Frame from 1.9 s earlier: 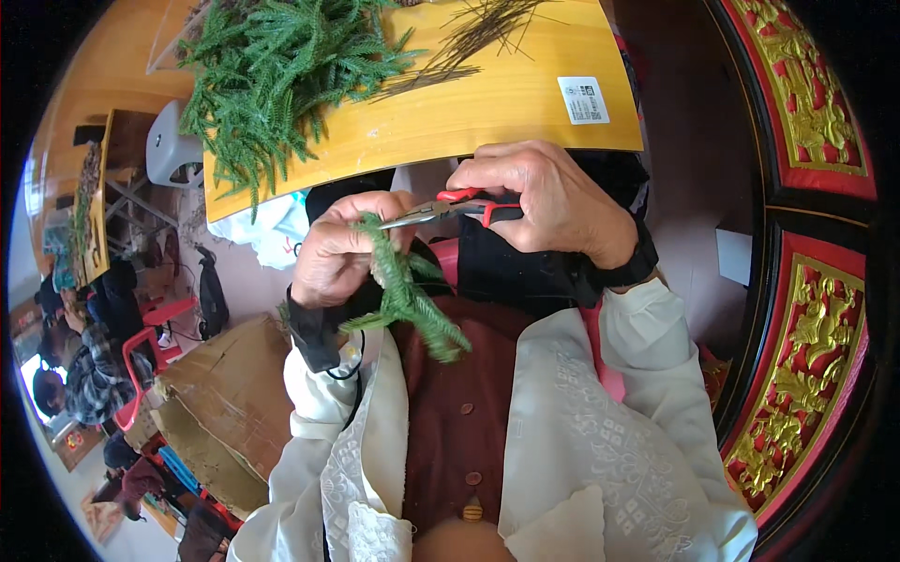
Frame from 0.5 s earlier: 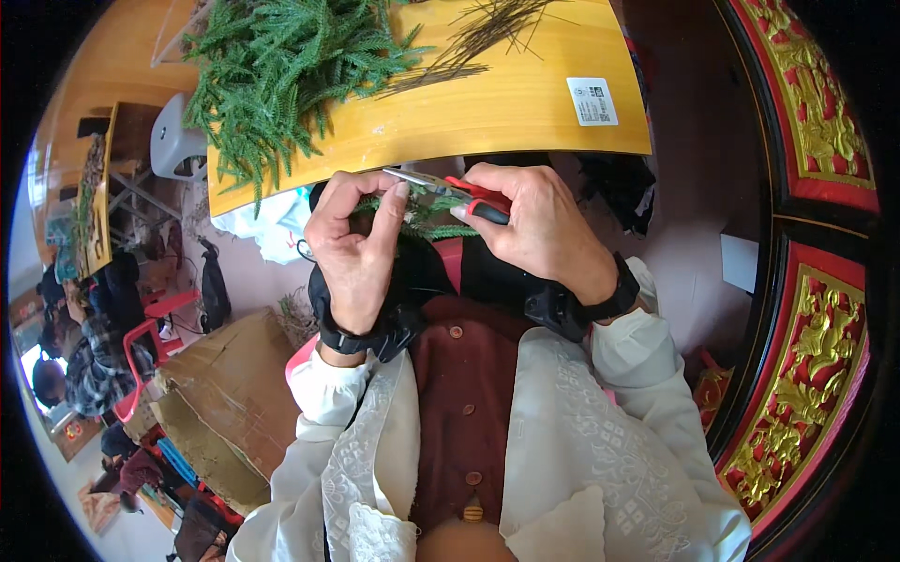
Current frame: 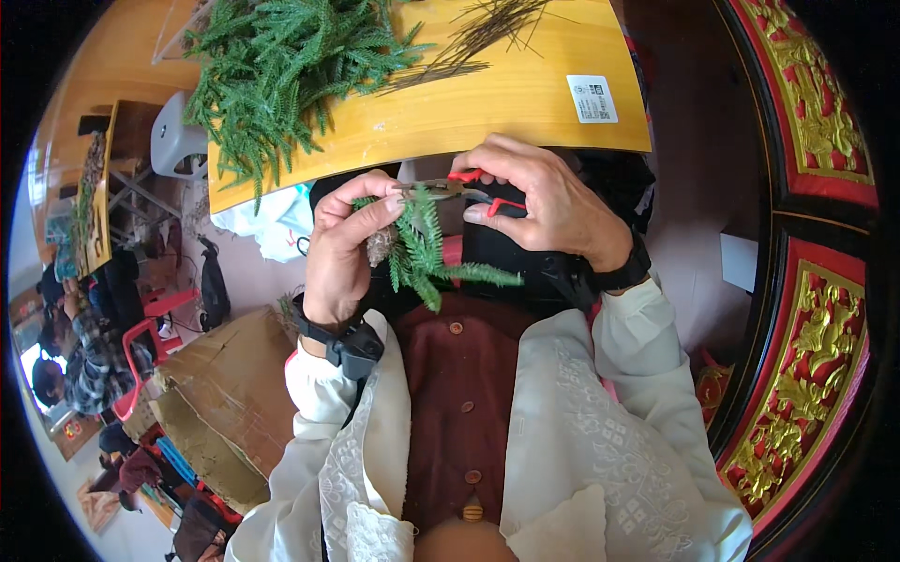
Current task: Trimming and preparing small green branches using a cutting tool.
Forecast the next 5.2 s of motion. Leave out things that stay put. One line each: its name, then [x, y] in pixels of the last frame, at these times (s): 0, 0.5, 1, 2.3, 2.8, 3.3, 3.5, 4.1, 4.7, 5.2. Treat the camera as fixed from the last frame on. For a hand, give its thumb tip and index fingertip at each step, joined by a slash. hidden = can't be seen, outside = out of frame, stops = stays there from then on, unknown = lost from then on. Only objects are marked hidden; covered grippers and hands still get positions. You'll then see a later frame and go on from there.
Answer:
red-handled needle-nose pliers: [464, 191] [460, 199] [469, 213] [388, 213] [423, 211] [445, 220] [451, 211] [449, 195] [450, 197] [444, 200]
green sprig with attached pine cone: [418, 249] [411, 264] [420, 288] [347, 259] [374, 285] [380, 289] [392, 281] [406, 231] [416, 220] [409, 233]
left hand: [395, 203]/[397, 193] [392, 217]/[395, 209] [408, 232]/[427, 220] [323, 214]/[322, 214] [359, 224]/[356, 216] [388, 246]/[399, 233] [394, 233]/[400, 220] [390, 195]/[390, 193] [397, 187]/[393, 185] [386, 194]/[388, 189]
right hand: [476, 215]/[464, 168] [476, 224]/[458, 181] [484, 227]/[469, 192] [401, 246]/[405, 208] [437, 235]/[427, 197] [468, 223]/[446, 198] [466, 218]/[453, 197] [452, 226]/[462, 201] stops

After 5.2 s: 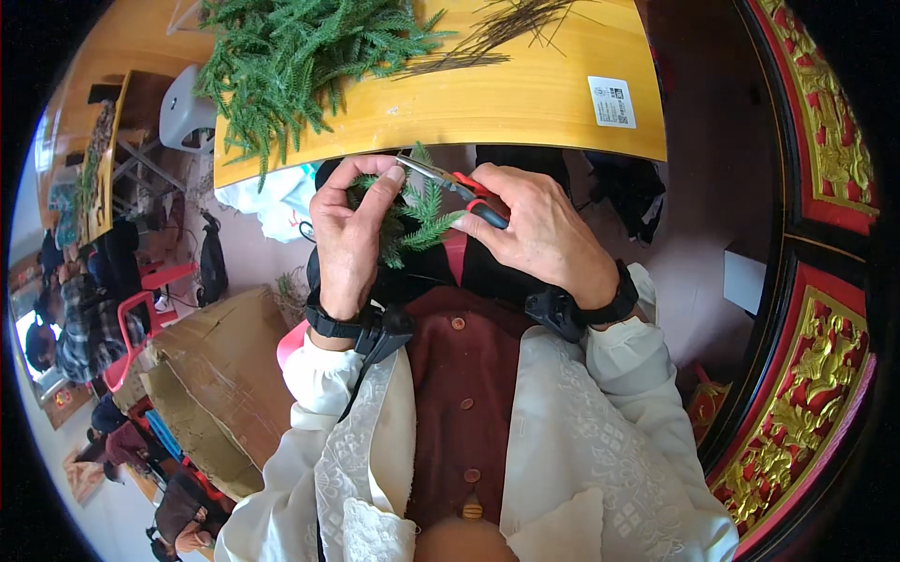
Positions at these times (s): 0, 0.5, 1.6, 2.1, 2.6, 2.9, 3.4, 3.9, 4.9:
red-handled needle-nose pliers: [458, 187] [412, 204] [245, 276] [307, 253] [322, 249] [324, 254] [346, 252] [351, 251] [363, 231]
green sprig with attached pine cone: [418, 219] [391, 234] [275, 277] [320, 257] [327, 265] [336, 258] [348, 259] [350, 258] [339, 267]
left hand: [396, 174]/[399, 170] [347, 195]/[351, 190] [189, 293]/[190, 289] [231, 256]/[243, 251] [237, 249]/[251, 245] [247, 239]/[261, 242] [273, 230]/[285, 239] [270, 224]/[289, 233] [288, 243]/[285, 194]
right hand: [468, 222]/[480, 194] [417, 240]/[431, 214] [263, 314]/[247, 261] [318, 298]/[310, 250] [334, 287]/[339, 244] [326, 302]/[355, 274] [346, 314]/[364, 257] [360, 290]/[378, 256] [392, 266]/[388, 233]

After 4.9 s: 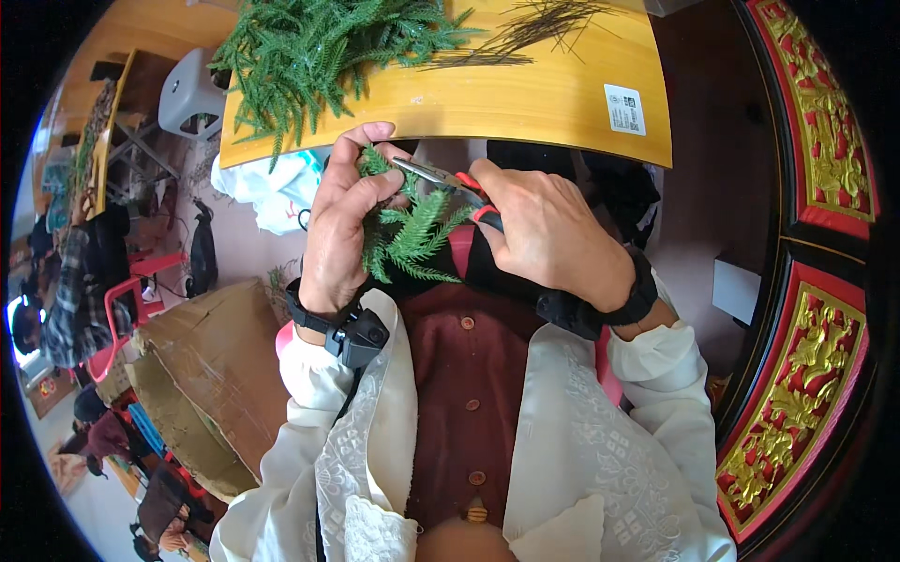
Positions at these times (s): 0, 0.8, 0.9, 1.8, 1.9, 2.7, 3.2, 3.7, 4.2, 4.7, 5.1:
red-handled needle-nose pliers: [461, 184] [460, 186] [460, 186] [446, 197] [448, 203] outside [665, 56] [640, 83] stops
green sprig with attached pine cone: [406, 229] [426, 186] [427, 186] [427, 193] [418, 186] hidden hidden hidden hidden hidden hidden
left hand: [393, 180]/[391, 131] [405, 166]/[365, 117] [406, 165]/[371, 120] [411, 103]/[411, 102] [395, 84]/[393, 81] unknown
right hand: [488, 222]/[488, 189] [482, 220]/[485, 192] [483, 216]/[485, 193] [506, 189]/[515, 156] [512, 179]/[522, 139] unknown

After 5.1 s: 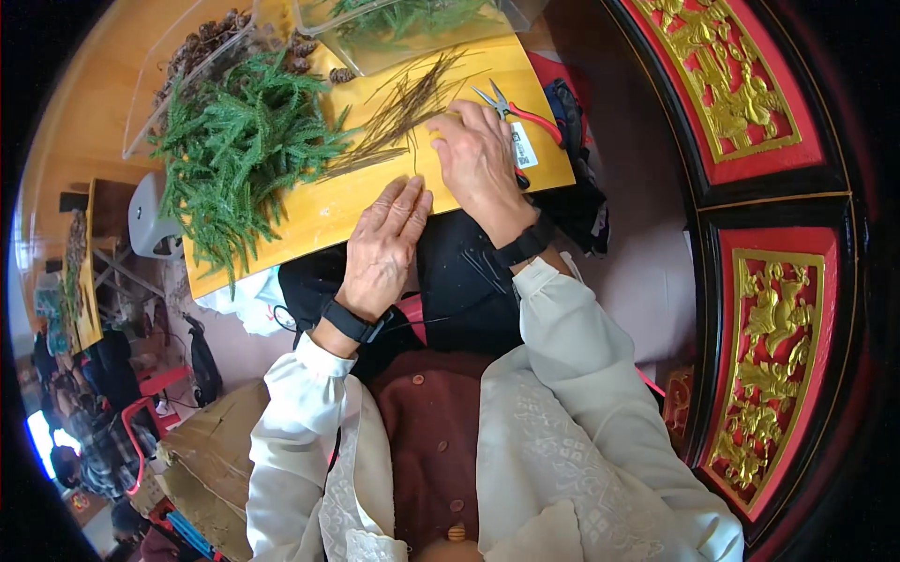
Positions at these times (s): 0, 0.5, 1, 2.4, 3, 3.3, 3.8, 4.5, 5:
thin brown wire: [415, 155] [425, 180] [369, 141] [361, 178] [312, 221] [324, 214] [337, 213] [363, 200] [359, 190]
left hand: [410, 234]/[426, 192] [423, 243]/[437, 210] [339, 148]/[343, 136] [347, 202]/[351, 179] [301, 235]/[308, 229] [319, 226]/[332, 224] [330, 218]/[340, 218] [359, 219]/[362, 222] [352, 216]/[366, 227]
right hand: [440, 143]/[427, 125] [465, 153]/[446, 130] [467, 144]/[463, 120] [382, 180]/[375, 172] [329, 217]/[320, 212] [340, 205]/[332, 199] [344, 206]/[340, 200] [366, 192]/[369, 194] [413, 131]/[402, 132]

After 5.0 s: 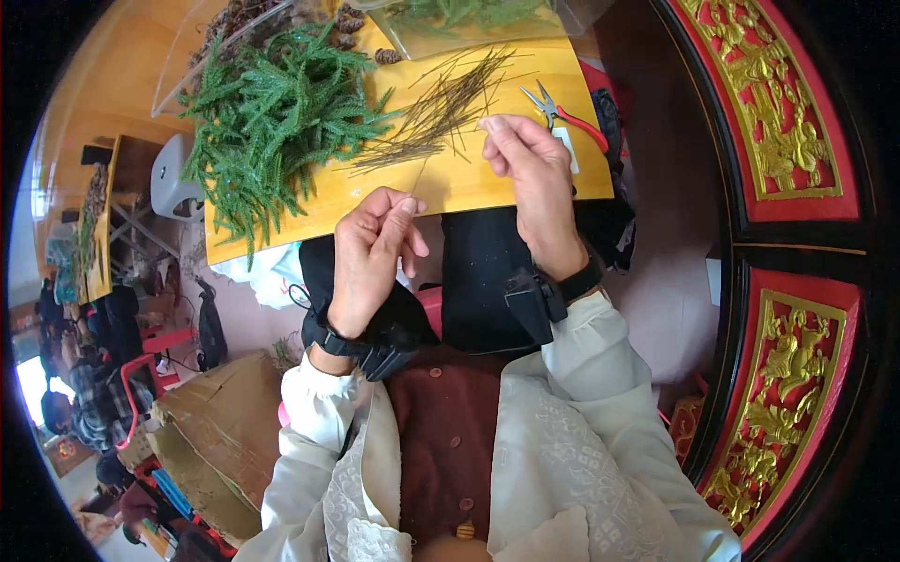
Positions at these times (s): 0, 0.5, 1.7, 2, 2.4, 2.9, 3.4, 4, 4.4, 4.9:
thin brown wire: [420, 174] [463, 129] [593, 86] [509, 109] [409, 159] [422, 159] [424, 159] [429, 162] [440, 161] [433, 165]
small brown pine cone: [387, 56] [387, 56] [392, 67] [394, 128] [374, 163] [374, 165] [369, 169] [371, 176] [381, 183] [372, 187]
left hand: [410, 202]/[423, 215] [443, 135]/[453, 156] [482, 38]/[463, 26] [446, 83]/[451, 73] [356, 158]/[368, 139] [378, 163]/[385, 141] [383, 161]/[386, 144] [392, 162]/[398, 137] [406, 165]/[418, 146] [394, 159]/[411, 149]
right hand: [491, 121]/[476, 120] [488, 116]/[467, 124] [616, 84]/[591, 84] [527, 111]/[520, 106] [427, 163]/[430, 159] [439, 166]/[441, 158] [439, 170]/[443, 164] [446, 174]/[449, 168] [454, 173]/[458, 168] [451, 176]/[455, 175]

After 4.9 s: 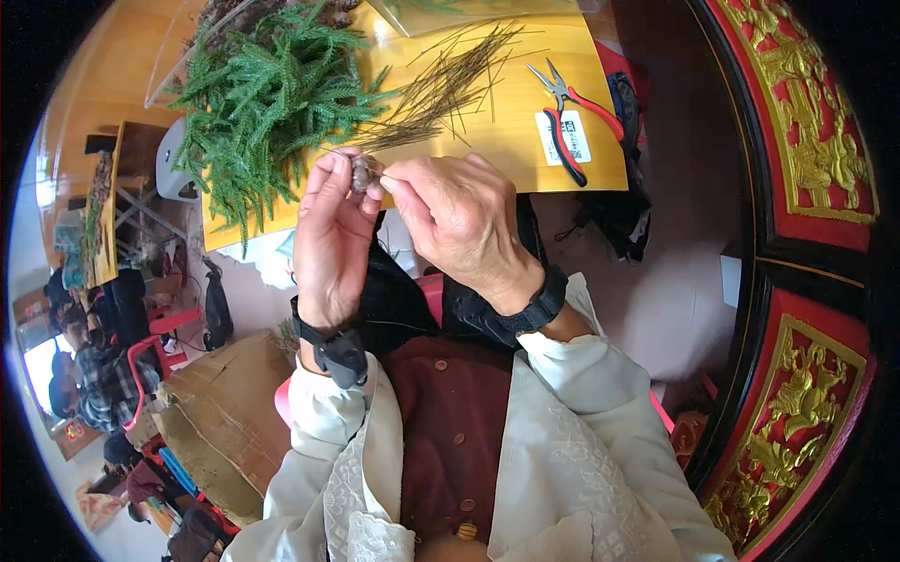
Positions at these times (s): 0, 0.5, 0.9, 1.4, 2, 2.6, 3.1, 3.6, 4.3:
thin brown wire: [373, 171] [372, 174] [375, 176] [387, 173] [364, 192] [366, 184] [367, 186] [378, 179] [383, 185]
small brown pine cone: [363, 173] [365, 173] [370, 179] [380, 171] [342, 172] [357, 179] [354, 181] [369, 181] [382, 187]
left hand: [329, 164]/[353, 148] [335, 160]/[352, 147] [342, 169]/[364, 158] [357, 167]/[373, 145] [316, 169]/[345, 150] [331, 172]/[364, 154] [331, 175]/[369, 163] [339, 168]/[369, 153] [354, 169]/[368, 157]
right hand: [398, 184]/[401, 183] [400, 186]/[402, 185] [409, 182]/[412, 180] [412, 176]/[415, 176] [391, 201]/[396, 203] [399, 191]/[402, 196] [398, 194]/[402, 196] [409, 186]/[414, 189] [409, 194]/[412, 197]

